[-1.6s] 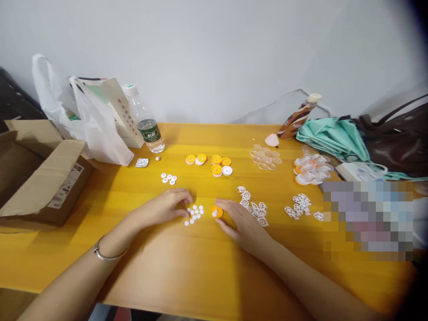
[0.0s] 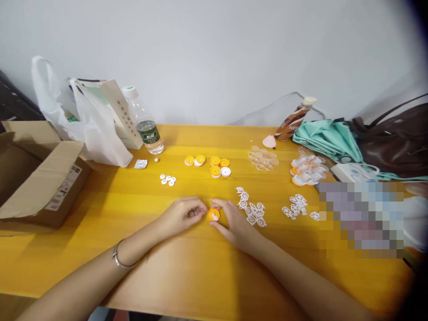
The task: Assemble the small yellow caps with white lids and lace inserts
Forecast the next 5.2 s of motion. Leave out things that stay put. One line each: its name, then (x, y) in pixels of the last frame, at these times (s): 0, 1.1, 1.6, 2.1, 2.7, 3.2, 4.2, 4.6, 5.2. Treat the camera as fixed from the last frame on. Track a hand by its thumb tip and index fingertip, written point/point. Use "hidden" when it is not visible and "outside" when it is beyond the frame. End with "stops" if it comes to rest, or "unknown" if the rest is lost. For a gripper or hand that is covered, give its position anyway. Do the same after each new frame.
left hand: (203, 213)/(206, 215) (209, 216)/(215, 219) (207, 216)/(210, 219) (205, 209)/(209, 207) (213, 213)/(213, 208) (207, 217)/(209, 211) (203, 223)/(214, 219) (210, 212)/(212, 207) (212, 212)/(211, 209)
right hand: (215, 220)/(211, 202) (217, 224)/(210, 211) (216, 224)/(211, 211) (217, 221)/(217, 207) (213, 225)/(216, 206) (213, 226)/(212, 212) (216, 228)/(213, 214) (217, 225)/(216, 211) (215, 229)/(214, 214)

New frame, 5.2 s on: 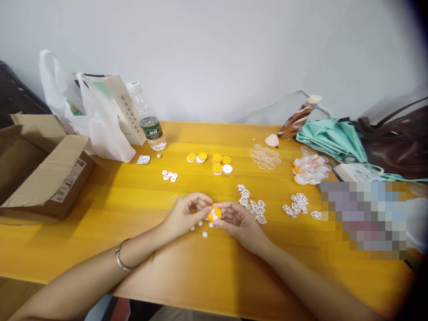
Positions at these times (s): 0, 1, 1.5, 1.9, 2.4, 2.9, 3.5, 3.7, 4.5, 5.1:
yellow round cap: (215, 214) (236, 192) (237, 191) (222, 205) (219, 212) (222, 207) (226, 200) (227, 200) (227, 203) (227, 208)
white round lid: (227, 169) (227, 169) (227, 169) (227, 169) (227, 169) (227, 169) (230, 169) (228, 173) (216, 196) (222, 206)
small white disc: (213, 212) (236, 188) (237, 188) (221, 202) (217, 209) (220, 204) (226, 197) stops
left hand: (213, 208)/(212, 204) (219, 239)/(231, 221) (207, 222)/(221, 216) (209, 216)/(214, 201) (215, 221)/(220, 207) (213, 210)/(214, 193) (228, 172)/(229, 166) (232, 170)/(232, 172) (212, 199)/(216, 189) (218, 214)/(225, 198)
right hand: (216, 223)/(215, 209) (235, 198)/(242, 189) (236, 197)/(243, 189) (223, 214)/(226, 202) (220, 222)/(220, 206) (223, 215)/(221, 202) (226, 208)/(227, 194) (228, 208)/(228, 193) (226, 212)/(227, 196) (222, 217)/(222, 202)

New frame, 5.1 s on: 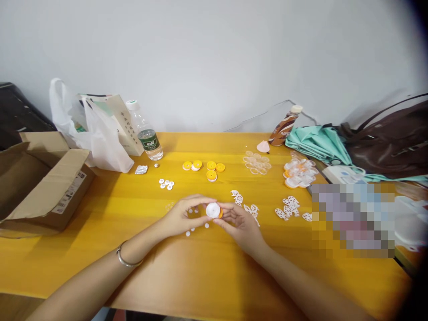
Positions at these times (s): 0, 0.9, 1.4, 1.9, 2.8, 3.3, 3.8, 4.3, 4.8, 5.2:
white round lid: (213, 210) (210, 206) (212, 211) (212, 214) (216, 210) (214, 220) (212, 224) stops
white lace insert: hidden hidden hidden hidden hidden hidden hidden hidden (282, 199) (218, 207)
left hand: (210, 219)/(217, 203) (207, 214)/(210, 199) (207, 218)/(217, 205) (207, 220)/(217, 208) (212, 222)/(214, 197) (207, 219)/(212, 201) (212, 229)/(216, 222) (218, 238)/(220, 214) (217, 232)/(221, 215) (214, 221)/(210, 206)
right hand: (215, 222)/(215, 207) (219, 218)/(217, 200) (216, 221)/(213, 205) (215, 223)/(217, 210) (220, 211)/(219, 205) (216, 218)/(212, 215) (216, 219)/(217, 221) (293, 198)/(294, 199) (280, 199)/(284, 199) (220, 207)/(225, 207)

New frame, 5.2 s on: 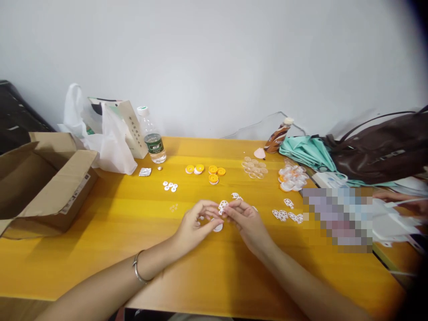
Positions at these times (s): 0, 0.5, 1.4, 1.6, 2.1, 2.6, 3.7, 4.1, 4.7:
white lace insert: (223, 207) (215, 200) (212, 199) (213, 200) (215, 205) (216, 208) (215, 208) (218, 209) hidden
white lace insert: hidden hidden (252, 196) (248, 200) (227, 205) (220, 205) (218, 207) (219, 209) hidden
left hand: (220, 219)/(215, 206) (214, 208)/(208, 205) (209, 205)/(206, 203) (208, 204)/(206, 203) (213, 208)/(209, 207) (213, 209)/(209, 210) (212, 211)/(210, 212) (212, 215)/(212, 215) (216, 211)/(212, 213)
right hand: (226, 207)/(229, 207) (237, 200)/(237, 198) (253, 194)/(252, 194) (246, 201)/(247, 197) (229, 207)/(232, 196) (223, 209)/(224, 195) (219, 212)/(215, 205) (219, 212)/(216, 198) (222, 216)/(212, 211)

